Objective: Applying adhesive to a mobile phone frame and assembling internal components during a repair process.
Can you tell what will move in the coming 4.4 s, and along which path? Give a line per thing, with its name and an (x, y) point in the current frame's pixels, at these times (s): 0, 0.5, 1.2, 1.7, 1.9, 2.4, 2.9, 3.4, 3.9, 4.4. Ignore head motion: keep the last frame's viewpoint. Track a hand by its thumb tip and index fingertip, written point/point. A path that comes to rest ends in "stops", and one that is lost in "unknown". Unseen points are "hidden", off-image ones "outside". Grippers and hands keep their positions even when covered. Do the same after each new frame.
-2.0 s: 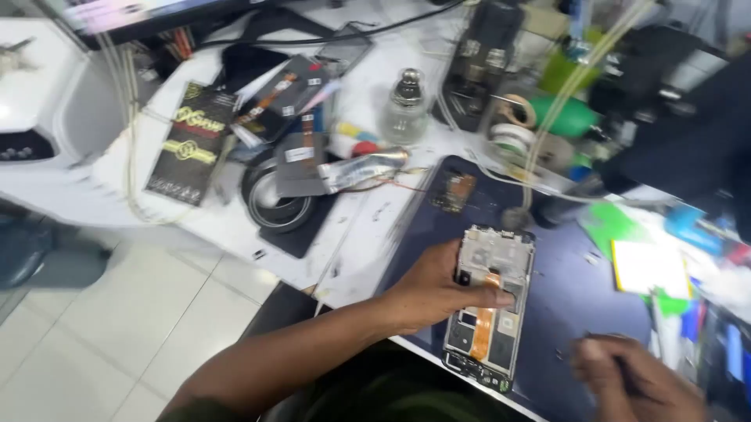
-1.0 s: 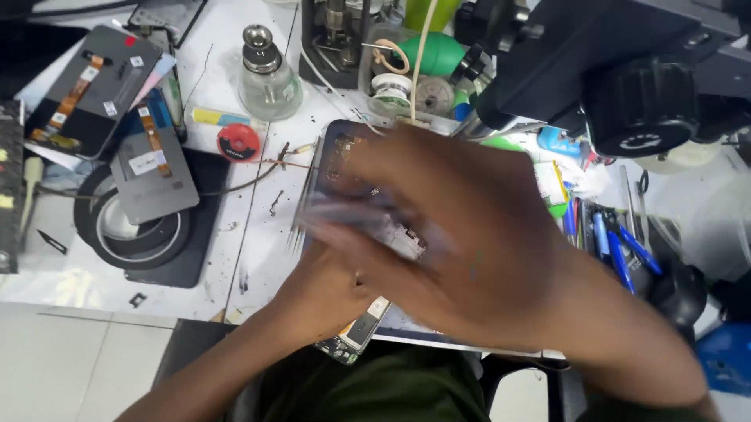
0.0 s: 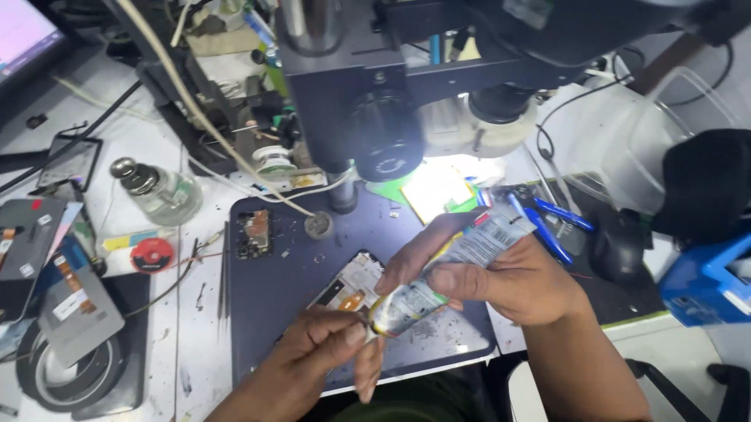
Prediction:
phone frame with orange flex cable: (346, 299) (346, 299) (343, 309) (332, 309) (335, 309) (335, 310) (334, 309) (337, 308) (336, 309) (324, 298)
silver and yellow glue tube: (452, 265) (677, 220) (565, 218) (460, 307) (448, 315) (436, 318) (440, 308) (445, 305) (453, 300) (439, 295)
small white glue cap: (364, 332) (375, 287) (385, 247) stops
left hand: (369, 323)/(373, 373) (347, 300)/(328, 353) (368, 339)/(330, 284) (348, 335)/(334, 303) (350, 336)/(335, 306) (351, 334)/(334, 305) (350, 334)/(335, 305) (352, 335)/(337, 305) (353, 335)/(337, 304) (332, 317)/(322, 287)
right hand: (428, 271)/(396, 278) (750, 193)/(712, 177) (631, 198)/(571, 170) (427, 309)/(421, 292) (414, 308)/(412, 297) (409, 307)/(408, 299) (416, 302)/(413, 292) (419, 297)/(417, 289) (424, 284)/(425, 280) (408, 288)/(407, 281)

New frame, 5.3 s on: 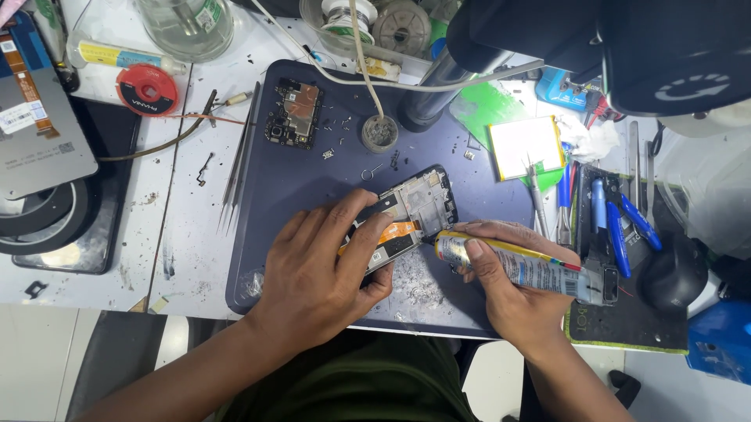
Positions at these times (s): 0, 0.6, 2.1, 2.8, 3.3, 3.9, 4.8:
phone frame with orange flex cable: (387, 230) (396, 233) (396, 234) (407, 262) (410, 272) (412, 271) (374, 249)
silver and yellow glue tube: (516, 266) (552, 264) (518, 260) (587, 313) (564, 313) (576, 314) (612, 171)
left hand: (380, 250)/(382, 217) (386, 253)/(397, 229) (387, 255)/(399, 235) (405, 272)/(407, 268) (412, 287)/(407, 284) (409, 283)/(408, 280) (371, 238)/(355, 222)
right hand: (471, 238)/(466, 230) (506, 243)/(505, 220) (481, 234)/(487, 216) (532, 282)/(522, 263) (509, 275)/(497, 263) (518, 273)/(508, 262) (581, 197)/(586, 218)

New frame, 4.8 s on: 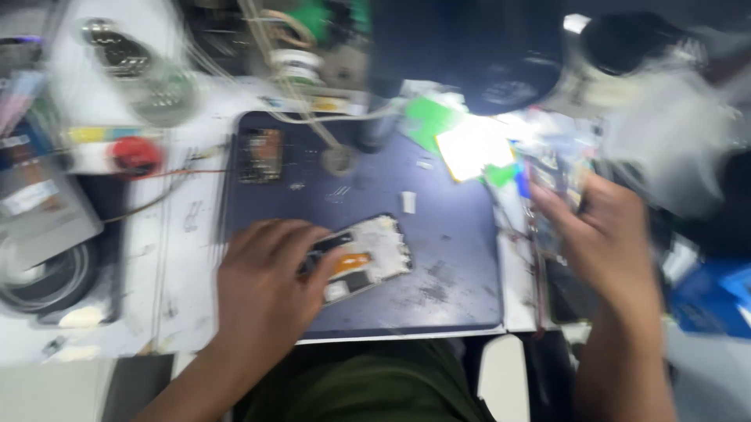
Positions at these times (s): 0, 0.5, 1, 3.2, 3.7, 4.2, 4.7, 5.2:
phone frame with orange flex cable: (345, 261) (352, 270) (352, 270) hidden hidden hidden (365, 210) (364, 216)
silver and yellow glue tube: (554, 164) (435, 225) (346, 225) hidden hidden hidden (538, 106) (538, 106)
tiny black phone component: (442, 250) (442, 250) (442, 250) (442, 250) (442, 250) (442, 250) (442, 250) (438, 230)
left hand: (344, 253)/(328, 241) (400, 268)/(372, 221) (381, 239)/(384, 192) (455, 199)/(470, 171) unknown
right hand: (532, 191)/(541, 209) (432, 245)/(425, 216) (433, 201)/(460, 195) unknown

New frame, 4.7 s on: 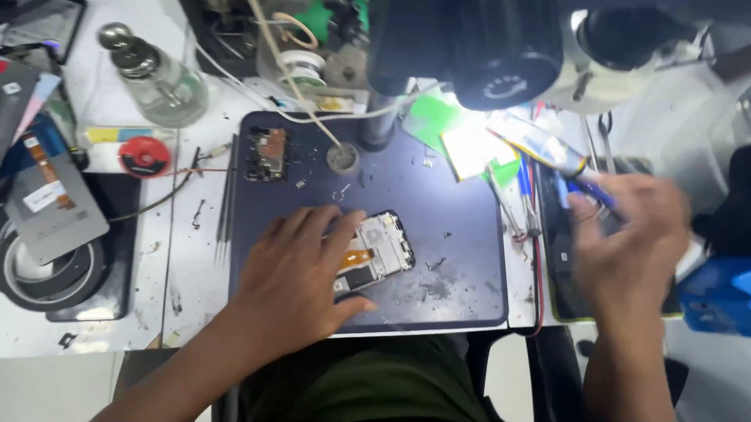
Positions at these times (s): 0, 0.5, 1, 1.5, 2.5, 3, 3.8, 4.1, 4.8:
phone frame with orange flex cable: (352, 258) (351, 262) (363, 261) (364, 284) (362, 276) stops
metal tweezers: (227, 197) (227, 197) (227, 197) (227, 197) (227, 197) (227, 197) (227, 197) (279, 205) (470, 235)
tiny black phone component: (438, 264) (434, 267) (418, 265) (377, 257) (340, 239) (344, 233) (138, 181) outside (327, 212)
left hand: (371, 306)/(359, 219) (368, 293)/(352, 227) (376, 287)/(353, 218) (368, 265)/(355, 244) (335, 246)/(340, 240) (341, 240)/(347, 234) outside outside (325, 217)/(328, 215)
right hand: (567, 201)/(586, 183) (451, 264)/(440, 265) (426, 266)/(424, 264) (387, 261)/(388, 249) (581, 155)/(593, 164) (697, 114)/(724, 109) (240, 225)/(224, 230) (221, 201)/(226, 221) (463, 231)/(430, 194)

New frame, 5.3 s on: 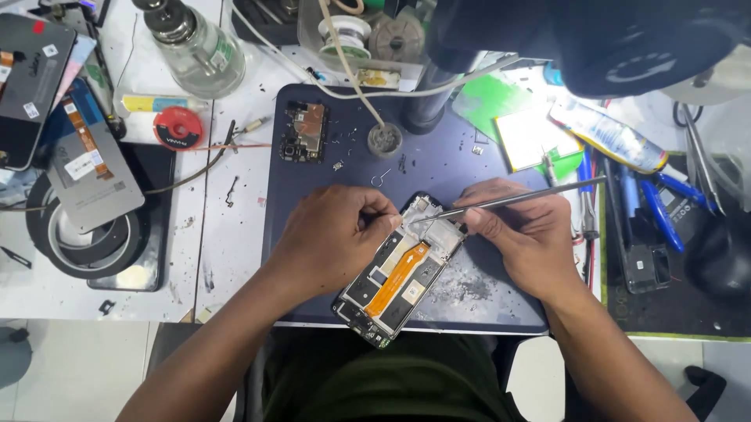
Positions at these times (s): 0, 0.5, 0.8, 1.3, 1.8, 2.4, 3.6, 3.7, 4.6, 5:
metal tweezers: (516, 198) (502, 199) (501, 199) (500, 198) (502, 198) (499, 200) (524, 230) (527, 236) stops
left hand: (389, 214)/(396, 222) (393, 216)/(393, 226) (392, 216)/(392, 226) (394, 217)/(393, 221) (393, 222)/(390, 220) (391, 220)/(390, 223) (391, 299)/(410, 214) (396, 304)/(403, 215) (402, 300)/(400, 227) (401, 298)/(399, 223)
right hand: (461, 208)/(456, 206) (453, 209)/(455, 207) (451, 208)/(455, 206) (451, 209)/(453, 206) (452, 208)/(454, 205) (451, 211)/(454, 207) (472, 234)/(476, 228) (476, 243)/(484, 233) (472, 246)/(480, 238) (472, 246)/(480, 237)

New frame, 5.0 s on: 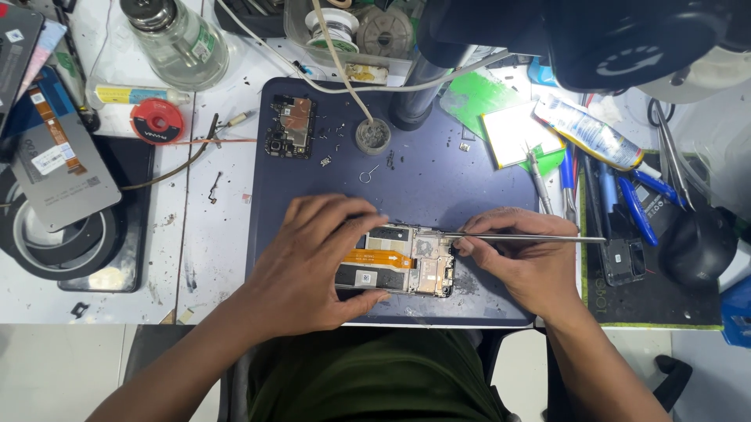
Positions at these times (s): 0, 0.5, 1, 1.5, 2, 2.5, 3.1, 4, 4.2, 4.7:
phone frame with orange flex cable: (381, 258) (389, 259) (385, 262) (386, 265) (395, 270) stops
metal tweezers: (512, 237) (495, 273) (447, 268) (447, 268) (576, 268) (567, 290) (565, 289) (569, 288) (567, 289) (565, 303)
left hand: (389, 295)/(386, 221) (389, 273)/(388, 235) (388, 271)/(387, 242) (376, 259)/(385, 247) (364, 259)/(397, 257) (379, 262)/(399, 255) (380, 265)/(399, 255) (376, 260)/(399, 253) (379, 262)/(400, 255) (374, 258)/(399, 255)
right hand: (458, 242)/(465, 234) (462, 272)/(461, 246) (422, 268)/(420, 245) (422, 268)/(421, 256) (506, 270)/(504, 235) (476, 279)/(475, 268) (476, 279)/(473, 267) (478, 278)/(475, 266) (476, 279)/(476, 265) (478, 288)/(470, 282)

